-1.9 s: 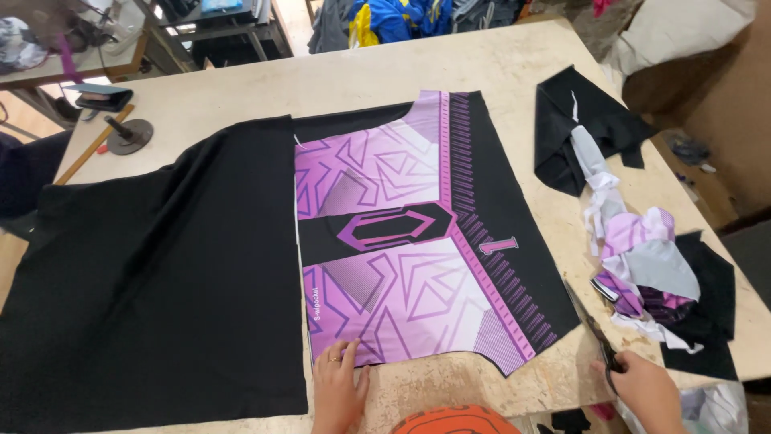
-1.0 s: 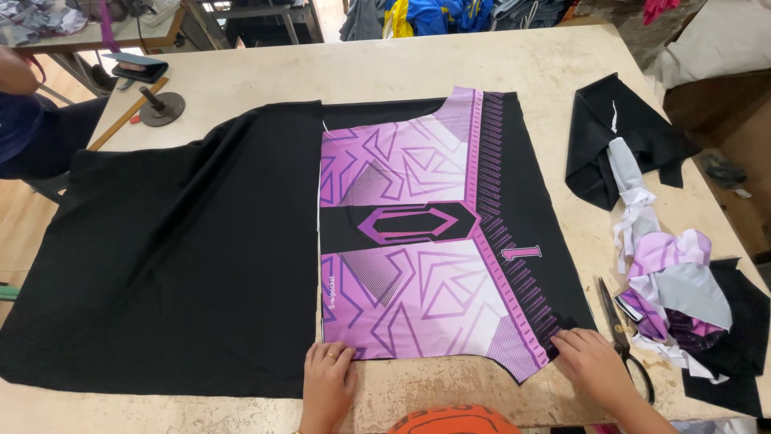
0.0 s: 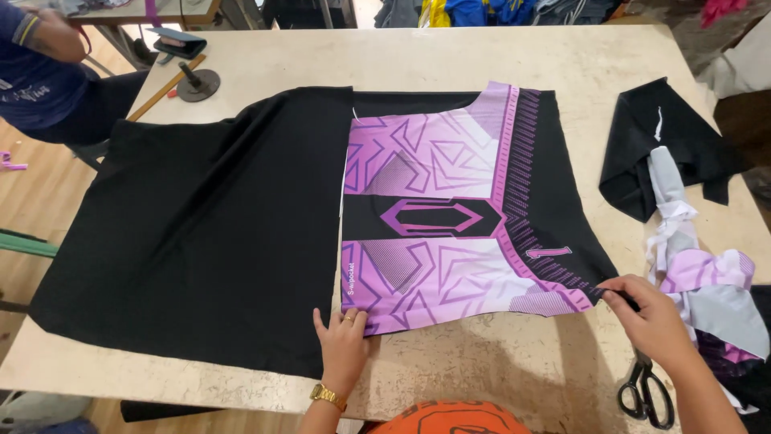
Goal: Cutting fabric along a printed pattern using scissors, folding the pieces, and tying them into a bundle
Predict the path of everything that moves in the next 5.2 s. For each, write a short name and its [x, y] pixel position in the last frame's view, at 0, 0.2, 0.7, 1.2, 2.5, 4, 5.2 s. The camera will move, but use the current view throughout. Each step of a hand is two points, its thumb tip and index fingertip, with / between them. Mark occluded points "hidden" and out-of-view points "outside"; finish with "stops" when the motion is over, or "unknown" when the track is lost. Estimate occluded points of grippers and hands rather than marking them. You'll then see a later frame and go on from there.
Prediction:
black tailor's scissors: [642, 379] [642, 379] [642, 379] [642, 379] [642, 379] [642, 379] [572, 331]
purple printed fabric panel: [452, 217] [452, 219] [455, 212] [450, 186] [457, 208] [459, 231] [432, 261]
black fabric backing piece: [407, 102] [407, 102] [407, 102] [458, 265] [460, 264] [419, 204] [391, 241]
left hand: [368, 330]/[365, 318] [347, 334]/[358, 320] [336, 288]/[350, 282] [360, 301]/[364, 290] [361, 288]/[363, 284] [450, 270]/[430, 236] [430, 321]/[407, 280]
right hand: [606, 295]/[598, 291] [611, 319]/[602, 313] [601, 297]/[591, 294] [570, 322]/[564, 306] [562, 311]/[560, 302] [498, 326]/[489, 309] [578, 356]/[573, 355]

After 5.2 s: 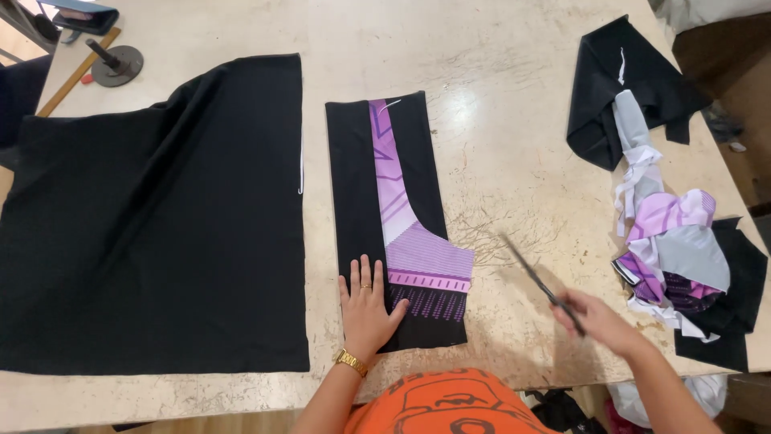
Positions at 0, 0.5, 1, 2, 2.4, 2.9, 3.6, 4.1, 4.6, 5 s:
black tailor's scissors: [548, 293] [497, 258] [496, 260] [465, 260] [447, 257] [432, 246] [418, 228] [407, 213] [404, 194] [398, 171]
right hand: [555, 312]/[550, 311] [508, 276]/[513, 275] [505, 282]/[507, 277] [464, 282]/[477, 283] [440, 272]/[457, 280] [421, 253]/[439, 271] [408, 234]/[417, 251] [398, 218]/[408, 234] [392, 200]/[407, 216] [389, 180]/[400, 197]

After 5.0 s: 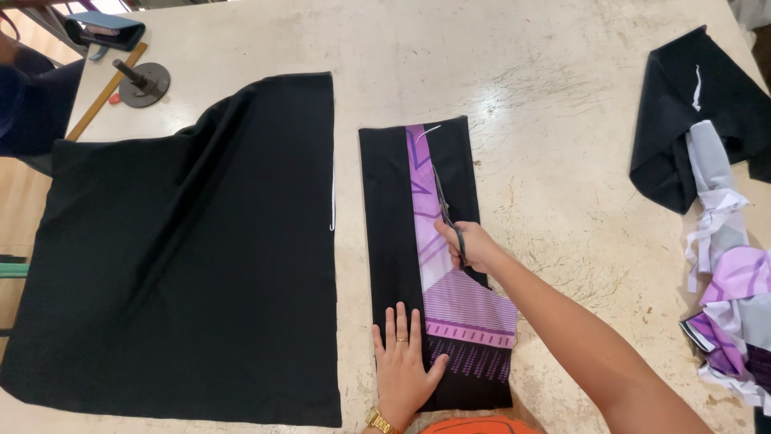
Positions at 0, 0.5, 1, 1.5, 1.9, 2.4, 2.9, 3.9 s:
black tailor's scissors: [446, 213] [444, 192] [440, 178] [437, 164] [452, 151] [592, 243] [610, 283] [610, 283]
purple printed fabric panel: [436, 272] [436, 272] [436, 272] [436, 272] [436, 272] [436, 272] [446, 268] [443, 249]
black fabric backing piece: [395, 260] [395, 260] [395, 260] [395, 260] [395, 260] [395, 260] [395, 260] [391, 220]
black fabric offcut strip: hidden hidden hidden hidden [471, 207] [471, 207] [471, 207] [532, 235]
left hand: [447, 353]/[416, 308] [447, 349]/[416, 305] [448, 350]/[416, 305] [447, 353]/[415, 306] [448, 353]/[416, 306] [453, 351]/[421, 303] [500, 348]/[497, 303] [437, 289]/[422, 246]
right hand: [434, 220]/[445, 238] [432, 200]/[447, 218] [428, 185]/[444, 202] [424, 169]/[442, 187] [442, 163]/[461, 176] [578, 262]/[607, 276] [574, 333]/[581, 313] [550, 322]/[549, 305]

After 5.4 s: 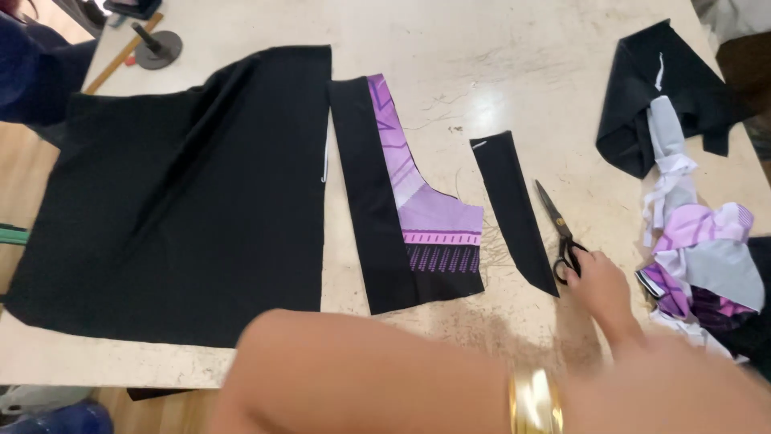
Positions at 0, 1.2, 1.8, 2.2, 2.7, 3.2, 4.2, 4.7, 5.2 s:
black tailor's scissors: [563, 234] [543, 361] [502, 349] [501, 349] [495, 326] [486, 302] [475, 271] [471, 256] [471, 243]
purple printed fabric panel: [416, 197] [415, 201] [396, 216] stops
right hand: [566, 273]/[572, 258] [538, 380]/[545, 394] [497, 365]/[499, 373] [492, 365]/[504, 377] [482, 343]/[495, 354] [475, 320]/[489, 336] [462, 285]/[478, 303] [459, 269]/[475, 287] [458, 254]/[474, 270]

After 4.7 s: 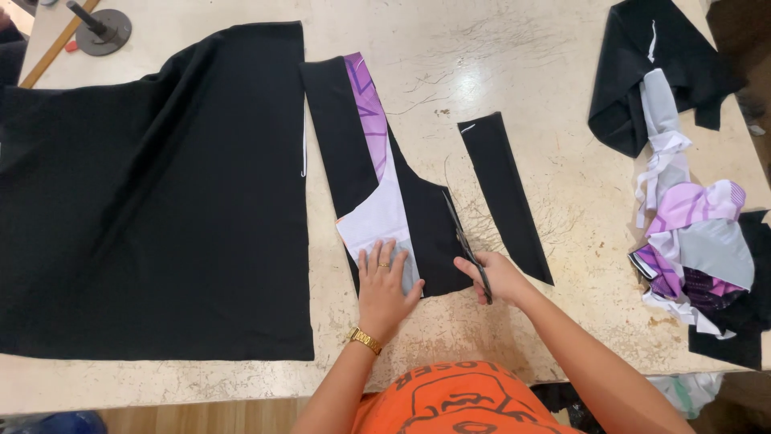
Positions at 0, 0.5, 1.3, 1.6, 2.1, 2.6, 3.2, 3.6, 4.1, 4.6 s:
black tailor's scissors: [467, 248] [467, 234] [585, 274] [612, 272] [606, 271] [602, 265] stops
purple printed fabric panel: [383, 210] [383, 210] [383, 202] [393, 184] [403, 191] [405, 190] [405, 190] [405, 190] [405, 190] [403, 181]
black fabric offcut strip: [505, 197] [505, 197] [505, 197] [505, 197] [505, 197] [505, 197] [506, 184] [504, 185] stops
left hand: [422, 281]/[406, 252] [422, 282]/[407, 253] [360, 222]/[348, 212] [422, 206]/[411, 201] [460, 204]/[449, 185] [413, 235]/[399, 196] [460, 200]/[459, 185] [475, 175]/[474, 161] [476, 168]/[468, 159] [461, 212]/[448, 208]
right hand: [454, 260]/[471, 277] [453, 244]/[470, 259] [565, 304]/[589, 313] [590, 302]/[612, 316] [586, 293]/[605, 305] [560, 279]/[569, 272] [516, 262]/[524, 257] [520, 258]/[524, 261] [525, 257]/[527, 260] [524, 253]/[527, 258]

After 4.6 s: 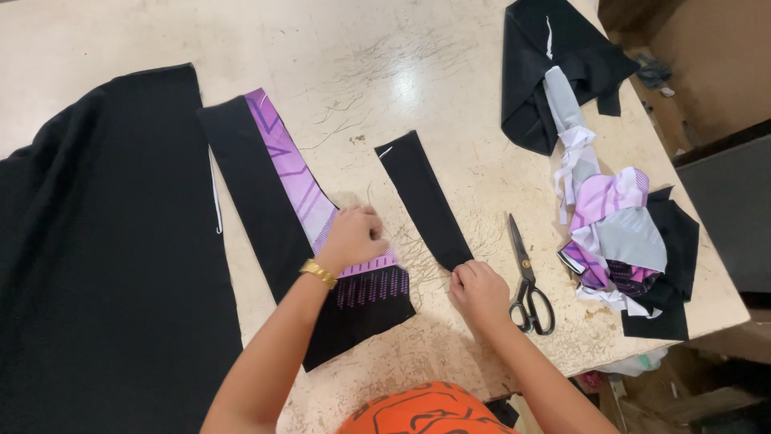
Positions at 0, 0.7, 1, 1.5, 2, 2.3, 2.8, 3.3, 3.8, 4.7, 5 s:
purple printed fabric panel: [323, 222] [309, 212] [309, 212] [309, 212] [309, 212] [309, 212] [318, 243] [321, 252] [321, 228] stops
black fabric offcut strip: [424, 201] [431, 198] [419, 208] [396, 243] [395, 245] [395, 245] [384, 261] [396, 288] stops
left hand: [387, 244]/[374, 242] [386, 160]/[378, 152] [379, 164]/[375, 162] [351, 195]/[346, 174] [356, 196]/[349, 177] [358, 196]/[350, 178] [314, 232]/[305, 224] [298, 290]/[295, 289] [373, 236]/[372, 237] [407, 226]/[402, 217] [384, 216]/[389, 210]
right hand: [457, 274]/[460, 278] [457, 278]/[459, 282] [448, 289]/[453, 292] [430, 320]/[434, 321] [430, 324]/[434, 324] [428, 328]/[433, 327] [405, 337]/[408, 329] [369, 334]/[378, 332] [406, 317]/[412, 318] [410, 320]/[414, 308] [412, 324]/[413, 313]

